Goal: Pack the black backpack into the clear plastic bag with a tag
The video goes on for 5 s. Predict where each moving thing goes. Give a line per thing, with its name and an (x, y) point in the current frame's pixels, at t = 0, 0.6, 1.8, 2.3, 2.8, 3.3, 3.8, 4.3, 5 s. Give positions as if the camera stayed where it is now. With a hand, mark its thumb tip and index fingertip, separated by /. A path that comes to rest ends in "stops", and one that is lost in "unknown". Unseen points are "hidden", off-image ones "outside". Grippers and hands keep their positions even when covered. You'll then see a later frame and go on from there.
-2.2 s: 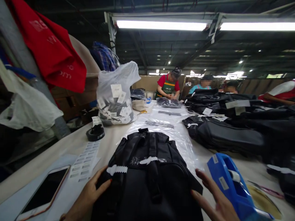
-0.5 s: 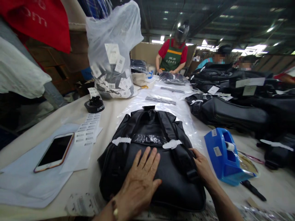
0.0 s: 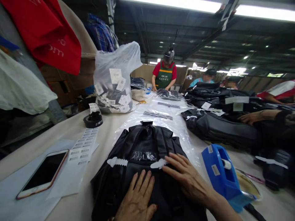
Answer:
black backpack: (147, 169) (144, 166) (151, 158) (149, 154) (149, 143) (149, 151) (150, 147) (141, 145) (140, 141)
paper hang tags: (147, 123) (147, 123) (147, 123) (147, 123) (147, 123) (147, 123) (147, 123) (145, 117) (142, 114)
left hand: (153, 205)/(155, 180) (129, 174)/(127, 153) (146, 140)/(143, 132) (146, 140)/(144, 132) (145, 138)/(149, 132) (149, 136)/(147, 133) (157, 139)/(157, 132) (160, 141)/(157, 132) (158, 137)/(157, 131)
right hand: (181, 176)/(163, 166) (176, 189)/(165, 179) unknown

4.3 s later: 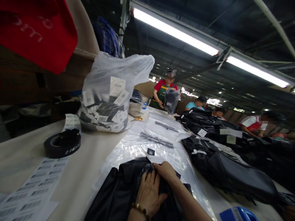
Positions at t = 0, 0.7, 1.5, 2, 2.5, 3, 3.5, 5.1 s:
black backpack: (136, 198) (136, 190) (135, 193) (134, 194) (137, 207) (140, 209) (142, 217) hidden
paper hang tags: (152, 155) (148, 147) (155, 140) (155, 161) (157, 188) (156, 192) (154, 201) (162, 193)
left hand: (167, 194)/(160, 172) (164, 186)/(161, 171) unknown
right hand: (155, 163)/(158, 168) (144, 152)/(151, 154) (153, 139)/(152, 142) (157, 163)/(159, 159) (158, 186)/(157, 186) (156, 187)/(158, 188) (165, 199)/(150, 189) outside

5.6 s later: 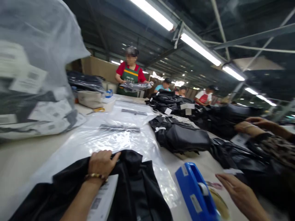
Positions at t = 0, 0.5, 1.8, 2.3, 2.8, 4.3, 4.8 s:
black backpack: (113, 196) (102, 187) (112, 189) (105, 212) stops
clear plastic bag: (115, 141) (115, 141) (116, 141) (111, 140) (113, 142) (112, 145) (109, 148)
left hand: (118, 153)/(108, 160) (118, 152)/(113, 162) (109, 152)/(104, 145) (69, 151)/(62, 151) unknown
right hand: (211, 177)/(209, 178) (125, 157)/(119, 149) (114, 156)/(123, 158) (137, 159)/(128, 154) (152, 160)/(148, 158) (150, 164)/(152, 164) (147, 174)/(149, 173)

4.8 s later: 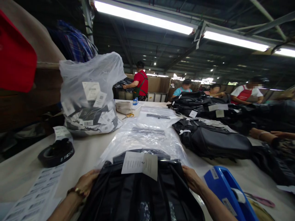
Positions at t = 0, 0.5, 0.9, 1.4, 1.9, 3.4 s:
paper hang tags: (141, 165) (141, 165) (141, 165) (140, 174) (143, 176) (136, 175)
clear plastic bag: (144, 145) (145, 148) (142, 152) (145, 154) (145, 154) (142, 170)
left hand: (103, 173)/(103, 170) (82, 184)/(82, 195) (85, 194)/(86, 186) (126, 170)/(129, 170) (134, 187)/(144, 177) (83, 202)/(84, 188)
right hand: (176, 170)/(177, 170) (184, 177)/(191, 183) (186, 184)/(189, 191) (148, 176)/(153, 157) (154, 184)/(151, 164) (193, 201)/(189, 191)

